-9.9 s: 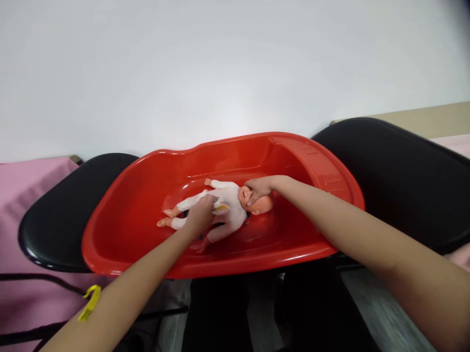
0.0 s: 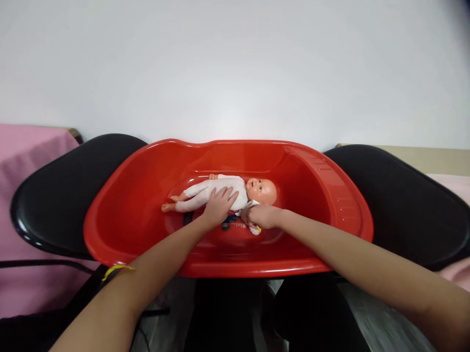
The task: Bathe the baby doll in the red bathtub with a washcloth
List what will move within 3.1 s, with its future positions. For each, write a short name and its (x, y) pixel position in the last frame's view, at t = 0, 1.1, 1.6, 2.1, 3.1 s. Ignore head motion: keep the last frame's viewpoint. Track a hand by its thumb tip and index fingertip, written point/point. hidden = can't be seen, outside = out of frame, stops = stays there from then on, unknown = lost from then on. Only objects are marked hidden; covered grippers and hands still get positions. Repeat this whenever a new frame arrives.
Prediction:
left hand: (228, 204)/(238, 194) (215, 187)/(220, 179) (210, 186)/(212, 182) stops

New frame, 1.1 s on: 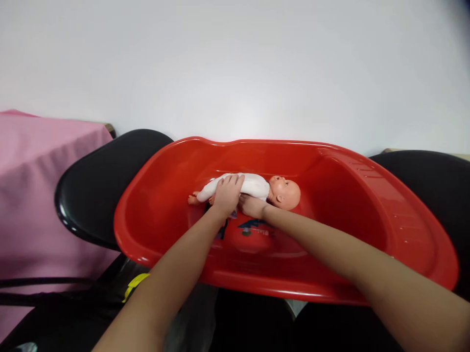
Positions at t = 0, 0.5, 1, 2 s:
left hand: (240, 187)/(244, 178) (234, 186)/(236, 181) stops

